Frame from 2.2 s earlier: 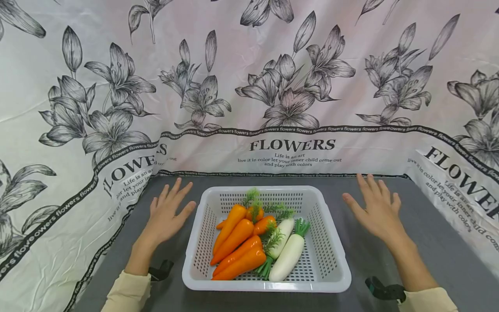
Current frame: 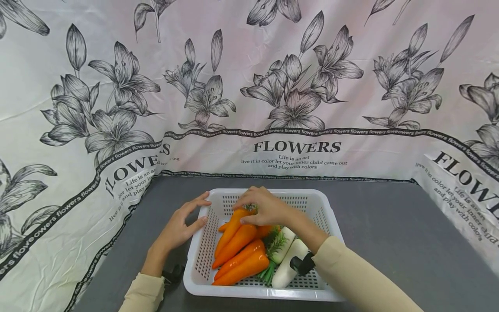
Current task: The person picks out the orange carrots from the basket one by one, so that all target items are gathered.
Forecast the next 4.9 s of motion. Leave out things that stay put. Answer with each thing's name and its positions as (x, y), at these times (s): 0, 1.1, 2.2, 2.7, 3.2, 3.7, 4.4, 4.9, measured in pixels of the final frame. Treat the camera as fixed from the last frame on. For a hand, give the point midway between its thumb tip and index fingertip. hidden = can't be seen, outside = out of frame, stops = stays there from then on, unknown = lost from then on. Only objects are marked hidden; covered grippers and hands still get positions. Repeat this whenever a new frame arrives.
orange carrot: (233, 227) (241, 239) (252, 227) (278, 211) (312, 184) (344, 193) (341, 202) (340, 201)
right hand: (241, 214) (251, 234) (257, 228) (286, 210) (321, 186) (348, 193) (344, 202) (344, 200)

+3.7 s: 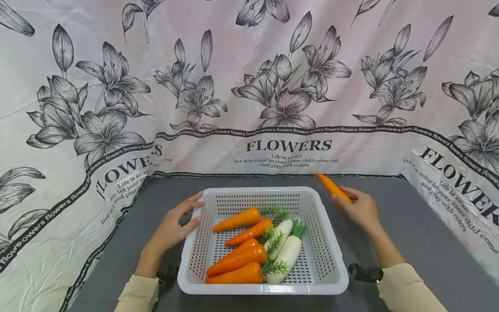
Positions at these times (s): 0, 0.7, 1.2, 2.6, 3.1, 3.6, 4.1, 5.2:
orange carrot: (334, 190) (332, 198) stops
right hand: (339, 190) (335, 199) (335, 197) (292, 181) (273, 198) (257, 207) (251, 214) (250, 221)

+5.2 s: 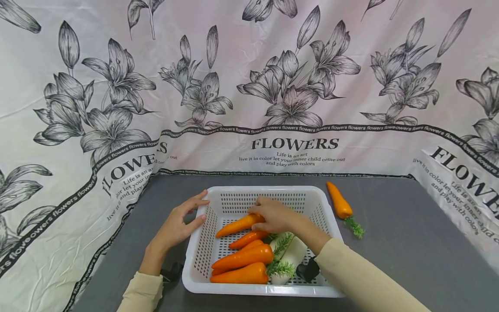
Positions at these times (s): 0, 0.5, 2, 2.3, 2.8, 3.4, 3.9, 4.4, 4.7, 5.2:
dark orange carrot: (251, 238) (249, 238) (251, 231) (254, 224) (300, 180) (355, 192) (352, 198) stops
right hand: (254, 220) (255, 221) (263, 228) (267, 222) (310, 184) (361, 195) (359, 201) (363, 202) stops

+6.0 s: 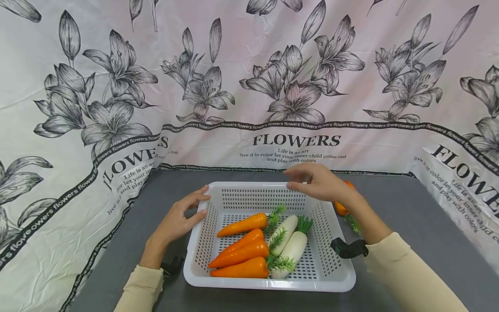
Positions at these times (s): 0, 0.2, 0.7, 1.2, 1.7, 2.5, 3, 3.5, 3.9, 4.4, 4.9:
orange carrot: (246, 225) (246, 225) (246, 225) (247, 225) (248, 221) (284, 184) (340, 171) (376, 189) (375, 199) stops
right hand: (290, 180) (271, 195) (259, 216) (259, 222) (260, 219) (294, 188) (347, 176) (379, 194) (379, 203) (379, 203) unknown

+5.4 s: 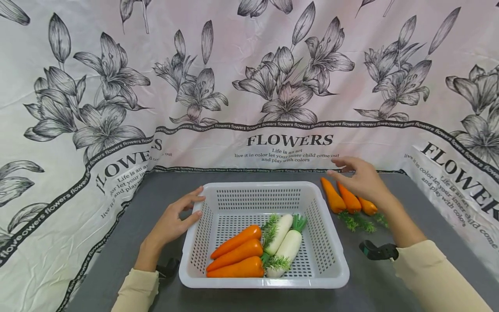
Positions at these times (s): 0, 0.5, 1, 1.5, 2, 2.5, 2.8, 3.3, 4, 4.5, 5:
dark orange carrot: (239, 240) (239, 240) (239, 240) (239, 240) (238, 240) (241, 230) (241, 230) (241, 228) (241, 218) (259, 201) (303, 182)
right hand: (332, 167) (279, 180) (255, 209) (250, 225) (251, 232) (254, 228) (253, 227) (253, 226) (253, 217) (271, 201) (313, 186)

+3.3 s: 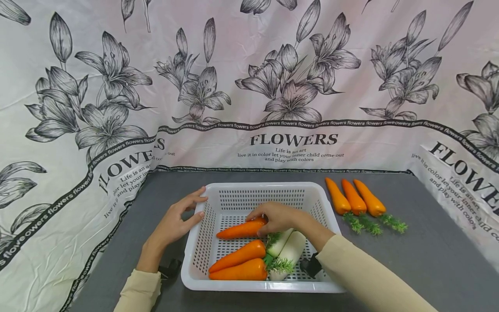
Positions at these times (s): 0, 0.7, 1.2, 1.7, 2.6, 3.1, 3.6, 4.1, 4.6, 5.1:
dark orange carrot: (244, 230) (243, 220) (262, 203) (308, 184) (387, 185) (384, 197) (384, 198) (389, 202) stops
right hand: (256, 227) (255, 218) (275, 202) (318, 187) (391, 187) (391, 197) (392, 198) (396, 193) (375, 168) (323, 170)

